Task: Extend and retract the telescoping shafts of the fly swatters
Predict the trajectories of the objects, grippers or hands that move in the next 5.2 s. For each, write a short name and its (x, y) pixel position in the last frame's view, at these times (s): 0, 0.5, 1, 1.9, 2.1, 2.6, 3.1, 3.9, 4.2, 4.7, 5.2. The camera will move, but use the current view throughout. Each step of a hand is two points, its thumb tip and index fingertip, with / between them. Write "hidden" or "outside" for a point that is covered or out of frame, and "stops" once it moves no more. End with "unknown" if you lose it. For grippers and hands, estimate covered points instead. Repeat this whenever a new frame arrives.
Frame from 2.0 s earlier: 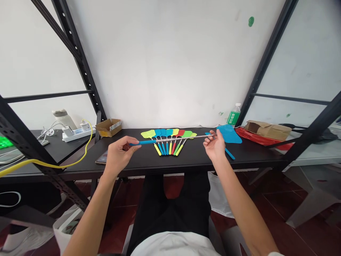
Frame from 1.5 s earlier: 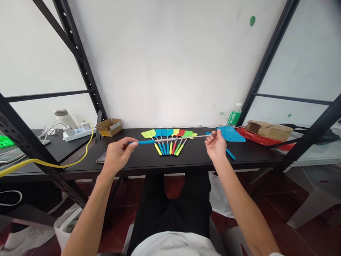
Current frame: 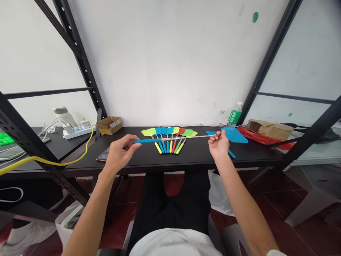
left hand: (140, 144)/(139, 142) (133, 138)/(127, 154) (142, 144)/(139, 148) (134, 138)/(130, 156) (133, 136)/(124, 152) (139, 139)/(138, 139) (131, 137)/(127, 155) (147, 144)/(143, 154) (145, 142)/(140, 158) (144, 143)/(144, 143) (135, 138)/(128, 153)
right hand: (227, 127)/(219, 134) (224, 126)/(218, 133) (225, 126)/(218, 134) (228, 124)/(219, 132) (229, 124)/(220, 132) (227, 127)/(220, 133) (227, 125)/(219, 132) (232, 126)/(225, 131) (231, 125)/(224, 131) (219, 125)/(214, 131) (220, 123)/(214, 130)

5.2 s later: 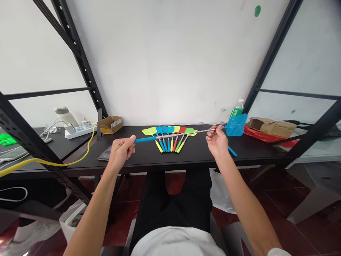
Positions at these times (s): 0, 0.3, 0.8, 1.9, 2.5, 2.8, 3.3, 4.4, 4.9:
blue telescoping fly swatter: (188, 133) (188, 132) (187, 133) (184, 136) (184, 141) stops
left hand: (134, 137)/(128, 153) (137, 137)/(136, 145) (135, 139)/(136, 144) (136, 139)/(134, 153) (142, 147)/(141, 145) (142, 145)/(141, 153) (139, 143)/(140, 146) (140, 145)/(138, 155) (141, 145)/(141, 147)
right hand: (220, 121)/(214, 128) (222, 122)/(215, 128) (218, 124)/(214, 130) (216, 126)/(210, 133) (203, 132)/(199, 140) (203, 133)/(199, 140) (206, 133)/(202, 139) stops

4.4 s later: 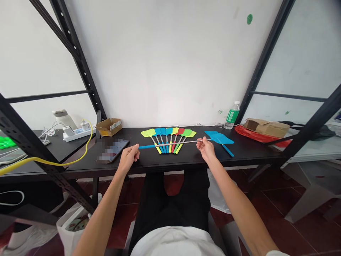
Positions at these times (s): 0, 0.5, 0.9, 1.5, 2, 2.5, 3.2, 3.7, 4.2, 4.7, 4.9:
left hand: (139, 146)/(137, 156) (141, 147)/(140, 148) (143, 149)/(142, 146) (140, 145)/(139, 154) (137, 144)/(135, 153) (139, 147)/(140, 147) (140, 147)/(141, 150) (132, 144)/(126, 155) (132, 143)/(130, 152) (131, 143)/(127, 152) (129, 143)/(127, 152)

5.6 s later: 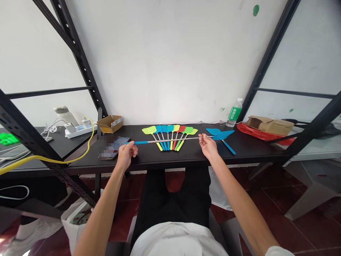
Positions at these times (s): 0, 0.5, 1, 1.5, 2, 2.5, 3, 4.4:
left hand: (134, 142)/(133, 150) (143, 147)/(143, 146) (145, 147)/(145, 148) (144, 146)/(143, 150) (142, 146)/(142, 149) stops

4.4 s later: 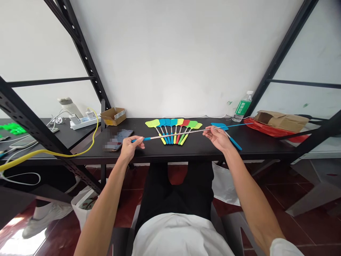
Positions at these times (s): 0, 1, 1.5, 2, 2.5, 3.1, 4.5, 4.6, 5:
left hand: (143, 138)/(143, 141) (146, 139)/(145, 140) (150, 143)/(149, 144) (164, 146)/(163, 144) (163, 141)/(160, 147) (163, 142)/(159, 145) (158, 139)/(156, 142) (157, 139)/(155, 145) (160, 141)/(158, 140)
right hand: (211, 126)/(207, 129) (216, 121)/(212, 126) (216, 121)/(211, 126) (210, 121)/(205, 127) (213, 119)/(208, 126) (212, 120)/(207, 127) (214, 121)/(210, 127) (215, 120)/(211, 127) (218, 120)/(212, 126)

